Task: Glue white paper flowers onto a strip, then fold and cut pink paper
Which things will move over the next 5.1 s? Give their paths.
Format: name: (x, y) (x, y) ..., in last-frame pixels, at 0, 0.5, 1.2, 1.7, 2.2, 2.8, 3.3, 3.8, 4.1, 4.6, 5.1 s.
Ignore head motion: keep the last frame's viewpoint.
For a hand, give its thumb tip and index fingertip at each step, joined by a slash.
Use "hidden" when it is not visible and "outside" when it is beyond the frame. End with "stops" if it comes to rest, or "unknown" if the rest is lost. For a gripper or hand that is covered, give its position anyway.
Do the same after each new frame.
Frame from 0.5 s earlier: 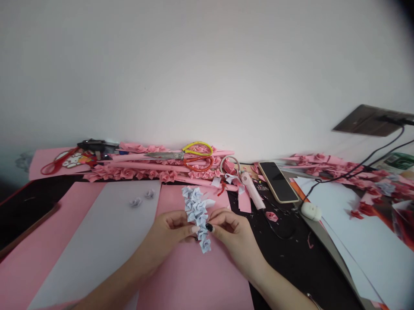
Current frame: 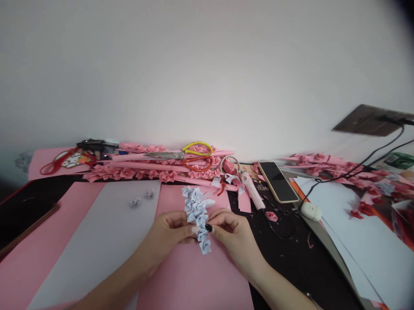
white paper flower strip: (198, 219) (198, 219) (198, 219) (198, 219) (198, 219) (193, 210) (197, 204) (221, 195) (213, 229) (213, 232) (204, 213)
white paper scrap: (210, 202) (210, 202) (210, 202) (210, 202) (210, 202) (210, 202) (210, 202) (210, 202) (210, 202) (210, 202) (217, 215)
left hand: (199, 227)/(199, 228) (200, 226)/(199, 229) (200, 226)/(199, 228) (200, 226)/(199, 227) (200, 227)/(198, 229) (197, 218)/(200, 215) (200, 223)/(198, 219) (181, 205)/(185, 200) (199, 224)/(213, 229) (208, 235)/(215, 243) (203, 224)/(210, 213)
right hand: (208, 226)/(208, 229) (208, 226)/(208, 229) (207, 226)/(207, 229) (207, 226)/(207, 229) (207, 226)/(208, 230) (215, 222)/(213, 213) (225, 211)/(222, 213) (254, 196)/(248, 193) (242, 202)/(238, 199) (238, 204)/(232, 195) (214, 232)/(204, 217)

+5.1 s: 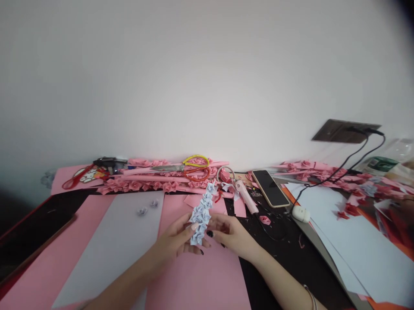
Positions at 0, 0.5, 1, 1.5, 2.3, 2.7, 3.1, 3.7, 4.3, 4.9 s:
white paper flower strip: (202, 216) (194, 205) (178, 198) (203, 220) (177, 203) (206, 222) (182, 203) (192, 210) (199, 218) (193, 209)
white paper scrap: (213, 218) (222, 232) (239, 212) (234, 213) (228, 214) (222, 216) (216, 219) (216, 229) (212, 225) (208, 223)
left hand: (200, 224)/(207, 216) (191, 215)/(197, 207) (178, 206)/(182, 201) (200, 225)/(206, 222) (173, 206)/(177, 206) (202, 226)/(208, 228) (178, 210)/(182, 210) (190, 215)/(197, 211) (193, 219)/(204, 218) (188, 213)/(198, 209)
right hand: (211, 233)/(203, 220) (224, 211)/(226, 220) (244, 199)/(238, 204) (216, 222)/(211, 220) (244, 199)/(240, 206) (218, 223)/(214, 213) (230, 204)/(230, 212) (240, 203)/(222, 212) (239, 203)/(220, 213) (220, 218)/(218, 210)

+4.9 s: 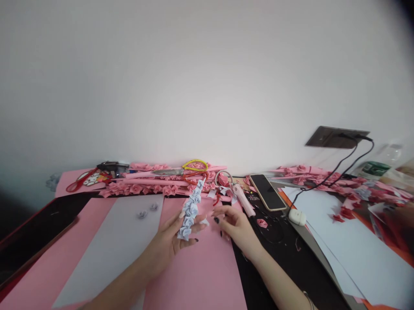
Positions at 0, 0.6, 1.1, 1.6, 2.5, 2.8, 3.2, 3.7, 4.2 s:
white paper flower strip: (191, 211) (188, 210) (189, 210) (198, 221) (188, 211) (188, 211) (188, 211) (173, 198) (172, 221)
white paper scrap: (204, 222) (211, 216) (208, 226) hidden hidden (214, 232) (214, 230) (216, 229) (218, 232)
left hand: (186, 215)/(196, 211) (183, 214)/(193, 216) (184, 214)/(191, 222) (191, 224)/(200, 229) (182, 214)/(190, 220) (183, 214)/(192, 219) (183, 214)/(191, 218) (182, 209)/(182, 199) (175, 227)/(171, 211)
right hand: (217, 220)/(215, 212) (219, 219)/(216, 212) (226, 212)/(222, 201) (204, 235)/(204, 248) (211, 222)/(211, 222) (215, 218)/(219, 232) (218, 214)/(222, 225) (219, 212)/(225, 223) (226, 212)/(229, 230)

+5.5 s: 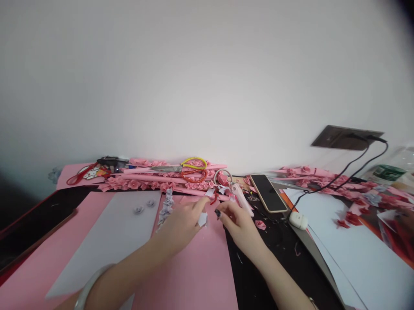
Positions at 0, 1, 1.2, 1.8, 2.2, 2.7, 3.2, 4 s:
white paper scrap: hidden (212, 226) (210, 227) (198, 215) (215, 207) stops
right hand: (220, 213)/(218, 214) (217, 219)/(218, 230) (213, 221)/(216, 235) (224, 210)/(226, 222) (221, 213)/(226, 220) (230, 206)/(226, 230) (217, 218)/(218, 238) (242, 201)/(216, 201)

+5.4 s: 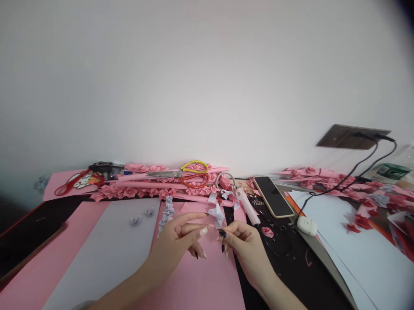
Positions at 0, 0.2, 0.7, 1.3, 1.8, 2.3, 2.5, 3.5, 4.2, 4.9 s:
white paper flower strip: (167, 214) (167, 214) (167, 214) (167, 214) (167, 214) (167, 214) (167, 214) (167, 214) (164, 233) (172, 215)
left hand: (206, 228)/(206, 217) (210, 246)/(214, 224) (209, 242)/(213, 227) (201, 228)/(208, 228) (208, 239)/(205, 250) (194, 221)/(200, 210) (193, 220)/(200, 212) (198, 209)/(203, 196) (164, 225)/(161, 220) (174, 215)/(175, 214)
right hand: (224, 230)/(223, 239) (223, 229)/(219, 241) (224, 229)/(218, 239) (238, 220)/(213, 225) (234, 223)/(205, 234) (252, 213)/(243, 199) (253, 211)/(243, 199) (277, 233)/(264, 216) (177, 229)/(178, 236) (181, 215)/(182, 216)

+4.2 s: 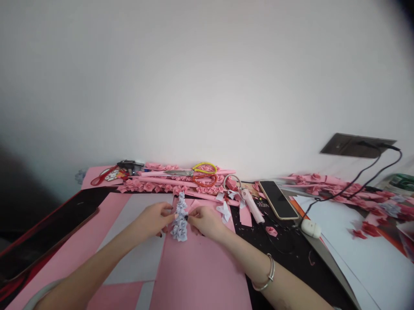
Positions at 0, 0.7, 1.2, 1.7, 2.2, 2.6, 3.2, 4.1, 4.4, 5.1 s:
white paper flower strip: (180, 219) (188, 202) (144, 211) (123, 219) (103, 226) stops
white paper sheet: (135, 244) (135, 244) (135, 244) (135, 244) (135, 244) (137, 230) (138, 225) (135, 225) (133, 226) (130, 226)
left hand: (179, 214)/(176, 211) (189, 204)/(189, 204) (154, 206)/(141, 213) unknown
right hand: (189, 219)/(190, 225) (194, 205)/(195, 206) (214, 210)/(210, 204) (231, 228)/(225, 222) (225, 234)/(216, 226) (218, 240)/(210, 234) (161, 254)/(146, 272) (157, 249)/(139, 267) (156, 250)/(141, 258) (151, 269)/(138, 265)

